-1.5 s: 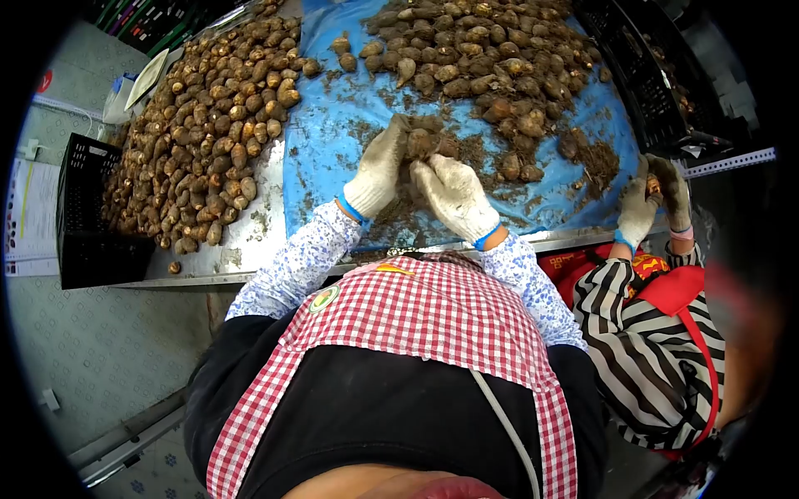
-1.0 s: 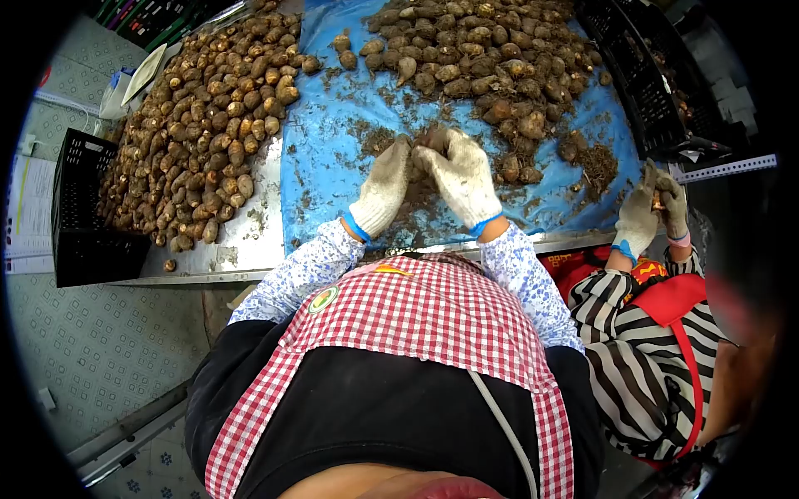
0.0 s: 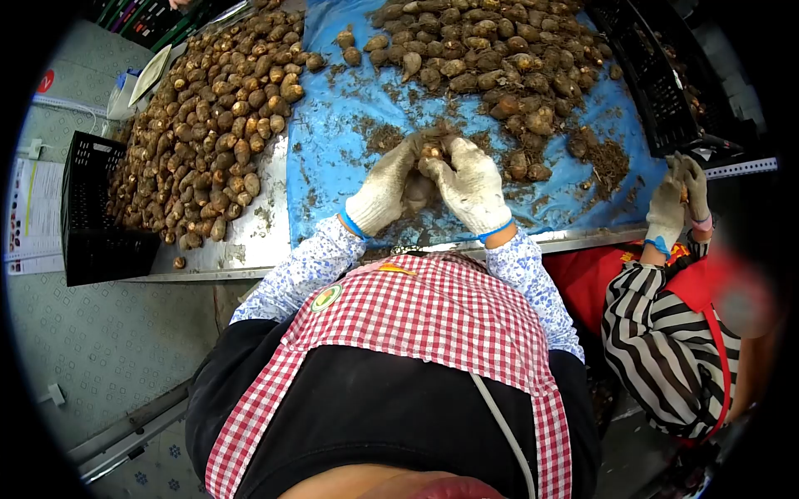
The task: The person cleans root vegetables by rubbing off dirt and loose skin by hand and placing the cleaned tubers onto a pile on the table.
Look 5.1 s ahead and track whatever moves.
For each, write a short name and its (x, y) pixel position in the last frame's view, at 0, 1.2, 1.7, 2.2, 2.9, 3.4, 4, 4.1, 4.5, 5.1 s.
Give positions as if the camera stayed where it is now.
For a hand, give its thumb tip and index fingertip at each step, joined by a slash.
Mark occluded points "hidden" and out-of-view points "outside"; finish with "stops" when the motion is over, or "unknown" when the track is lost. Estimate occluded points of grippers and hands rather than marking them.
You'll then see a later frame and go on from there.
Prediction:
rounded brown taro root: (429, 152) (432, 160) (435, 172) (443, 183) (450, 175) (446, 171) (439, 174) (447, 185) (429, 171) (424, 180)
left hand: (407, 130)/(442, 142) (414, 147)/(439, 160) (412, 153)/(439, 164) (421, 181)/(430, 185) (439, 158)/(436, 150) (430, 170)/(436, 155) (437, 187)/(434, 158) (441, 190)/(442, 163) (417, 168)/(430, 163) (401, 156)/(407, 156)
right hand: (429, 162)/(443, 150) (434, 180)/(445, 177) (439, 178)/(441, 149) (434, 194)/(440, 161) (443, 185)/(451, 157) (449, 175)/(449, 146) (445, 162)/(447, 158) (452, 153)/(456, 157) (475, 167)/(476, 146) (418, 193)/(425, 167)

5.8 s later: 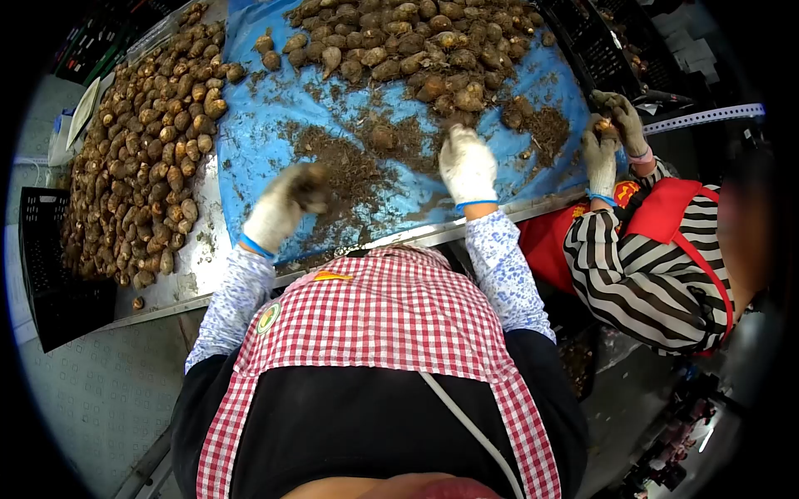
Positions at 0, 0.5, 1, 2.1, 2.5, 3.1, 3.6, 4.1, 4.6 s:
tapered brown taro root: (414, 141) (389, 139) hidden (372, 163) (349, 168) (351, 174) (364, 181) (369, 167) (362, 170)
left hand: (298, 164)/(317, 172) (225, 119)/(241, 106) (372, 143)/(378, 141) (345, 151)/(362, 145) (332, 155)/(360, 157) (331, 152)/(358, 164) (347, 158)/(366, 170) (358, 164)/(360, 144) (352, 169)/(351, 149)
right hand: (443, 141)/(451, 133) (390, 151)/(407, 131) (386, 152)/(392, 149) (371, 167)/(380, 164) (392, 175)/(395, 172) (370, 186)/(384, 186) (372, 168)/(370, 166) (391, 170)/(388, 174) (377, 179)/(374, 160)

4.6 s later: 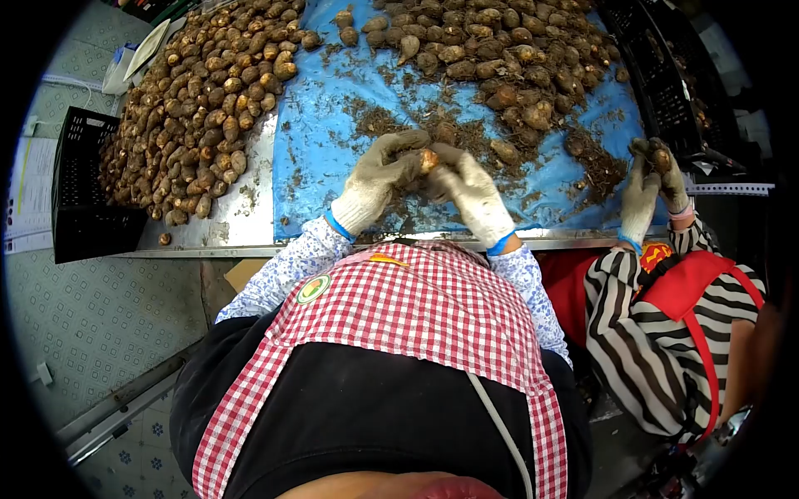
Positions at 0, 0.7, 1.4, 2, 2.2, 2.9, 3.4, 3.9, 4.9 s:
tapered brown taro root: (426, 160) (435, 174) (441, 179) (436, 173) (427, 169) (420, 184) (251, 131) (258, 163) (258, 163)
plump dirt-covered taro root: (443, 131) (443, 131) (443, 131) (443, 131) (443, 131) (443, 131) (443, 131) (422, 157) (436, 140)
left hand: (414, 157)/(417, 138) (421, 158)/(424, 153) (419, 162)/(431, 162) (412, 146)/(415, 144) (420, 159)/(422, 151) (403, 153)/(401, 147) (264, 137)/(257, 131) (408, 123)/(415, 124) (417, 123)/(432, 112)
right hand: (436, 172)/(436, 153) (425, 187)/(437, 167) (432, 190)/(448, 164) (431, 188)/(449, 159) (435, 178)/(443, 157) (420, 197)/(431, 164) (454, 148)/(475, 133) (424, 168)/(427, 130) (448, 163)/(449, 161)

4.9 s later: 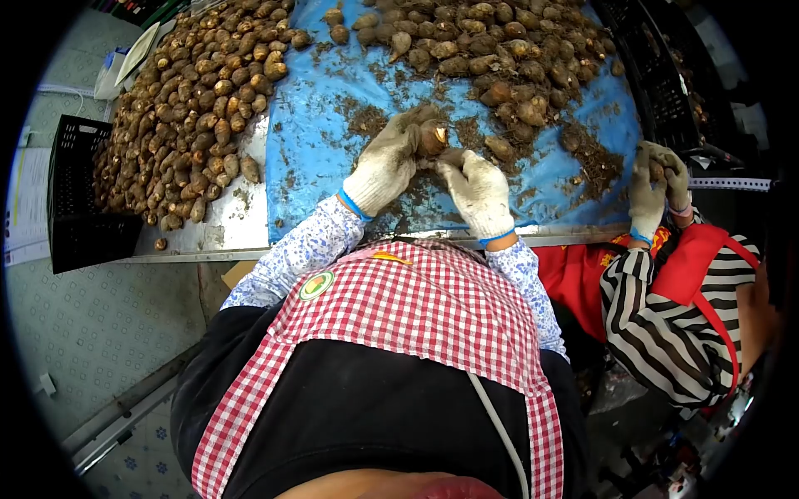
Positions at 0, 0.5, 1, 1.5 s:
left hand: (412, 123)/(427, 111) (420, 137)/(433, 120) (415, 137)/(443, 130) (398, 140)/(428, 138)
right hand: (444, 162)/(446, 160) (434, 162)/(443, 164) (445, 148)/(453, 128) (461, 145)/(463, 139)

